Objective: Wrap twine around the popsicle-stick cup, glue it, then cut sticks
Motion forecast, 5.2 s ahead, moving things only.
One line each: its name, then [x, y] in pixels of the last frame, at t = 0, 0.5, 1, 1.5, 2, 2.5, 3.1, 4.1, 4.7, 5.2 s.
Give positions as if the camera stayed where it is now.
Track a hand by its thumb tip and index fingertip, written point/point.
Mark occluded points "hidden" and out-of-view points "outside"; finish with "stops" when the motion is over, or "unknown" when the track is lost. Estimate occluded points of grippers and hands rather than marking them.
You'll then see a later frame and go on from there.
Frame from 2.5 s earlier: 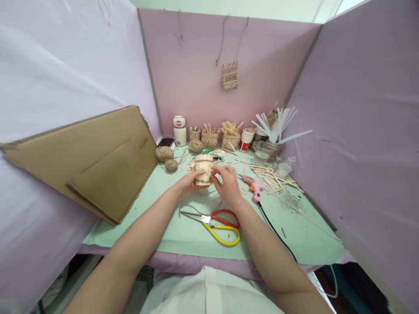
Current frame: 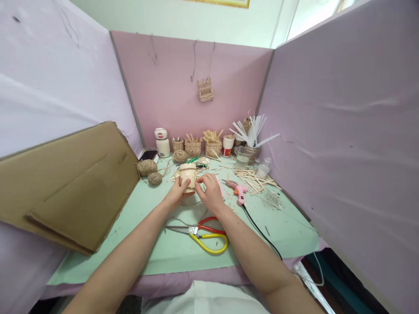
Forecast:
pink hot glue gun: [240, 191] [240, 191] [239, 190] [237, 177] [220, 179] [214, 182] stops
right hand: [197, 183]/[196, 185] [196, 183]/[194, 184] [237, 191]/[241, 200] [234, 182]/[236, 181] [212, 187]/[213, 181] [210, 185]/[208, 189] stops

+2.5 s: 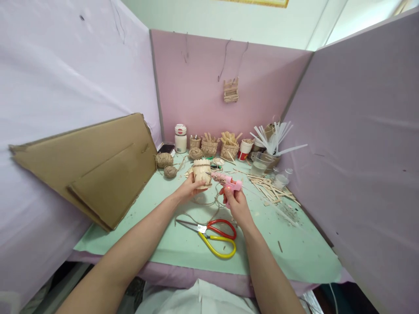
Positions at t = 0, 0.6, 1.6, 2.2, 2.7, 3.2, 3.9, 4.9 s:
pink hot glue gun: [230, 184] [229, 185] [229, 185] [229, 185] [228, 185] [247, 185] [250, 198] [250, 198]

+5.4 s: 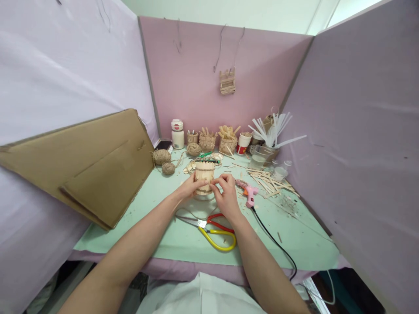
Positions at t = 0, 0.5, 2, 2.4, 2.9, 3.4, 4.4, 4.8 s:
popsicle-stick cup with twine: [204, 178] [200, 172] [196, 168] [190, 163] [193, 165] [205, 174] stops
pink craft knife: [230, 185] [230, 185] [206, 124] hidden hidden hidden hidden hidden
left hand: [209, 181]/[209, 172] [206, 175]/[205, 169] [194, 176]/[201, 168] [191, 172]/[194, 163] [188, 173]/[199, 163] [204, 185]/[211, 170] stops
right hand: [213, 184]/[211, 185] [241, 178]/[239, 180] [217, 122]/[215, 122] [187, 129]/[188, 125] [200, 131]/[198, 133] [214, 176]/[212, 176] [220, 179]/[215, 175] [214, 183]/[211, 177]

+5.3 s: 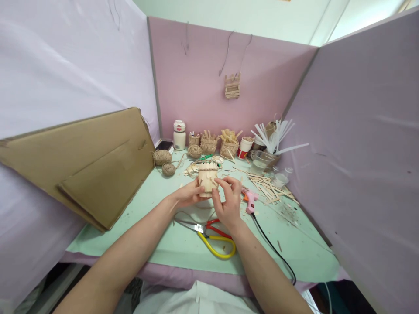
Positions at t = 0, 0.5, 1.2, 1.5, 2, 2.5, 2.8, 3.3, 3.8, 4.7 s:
popsicle-stick cup with twine: [208, 180] [200, 171] [200, 169] [202, 170] [201, 170] [199, 172] [199, 172] [201, 173] stops
pink hot glue gun: [251, 197] [251, 197] [251, 197] [248, 196] [248, 187] [256, 182] [246, 183] [236, 191] [232, 193] [232, 194]
left hand: [206, 187]/[215, 176] [195, 172]/[206, 172] [198, 172]/[203, 169] [199, 173]/[204, 169] [198, 171]/[206, 172] [199, 174]/[205, 173] [200, 177]/[205, 172] [202, 179]/[204, 170] stops
right hand: [216, 189]/[215, 178] [217, 194]/[213, 200] [251, 187]/[252, 188] [245, 196]/[251, 206] [246, 192]/[248, 195] [241, 188]/[245, 187] [231, 194]/[232, 190] [226, 199]/[224, 197] [225, 202]/[224, 199] [226, 203]/[225, 200]

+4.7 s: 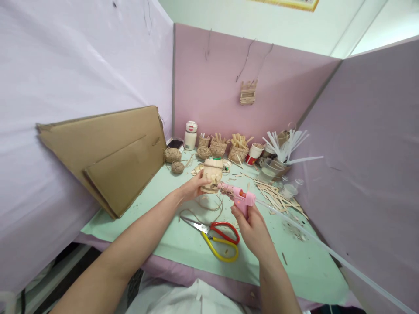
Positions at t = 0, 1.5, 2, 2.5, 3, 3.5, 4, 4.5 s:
pink hot glue gun: [241, 197] [241, 198] [251, 195] [265, 198] [260, 200] [263, 204] stops
right hand: [234, 205]/[233, 203] [235, 205]/[232, 200] [242, 201]/[240, 197] [257, 198]/[257, 203] [261, 198]/[263, 200] [222, 195]/[218, 183] [221, 194]/[218, 183] [224, 196]/[222, 181]

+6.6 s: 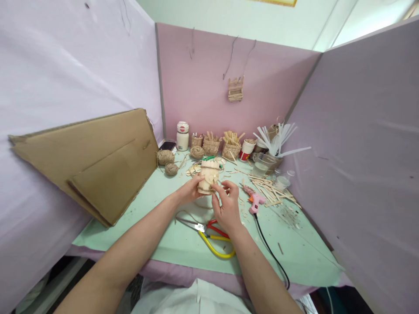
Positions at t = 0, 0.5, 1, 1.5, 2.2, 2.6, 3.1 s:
left hand: [205, 176]/[213, 174] [201, 171]/[214, 175] [206, 176]/[217, 177] [207, 177]/[216, 175] [206, 185]/[214, 178] [203, 180]/[214, 181] [200, 184]/[213, 181]
right hand: [215, 195]/[211, 185] [223, 196]/[224, 185] [213, 198]/[213, 185] [213, 198]/[213, 185] [227, 187]/[224, 194] [227, 188]/[221, 198] [217, 193]/[220, 179]

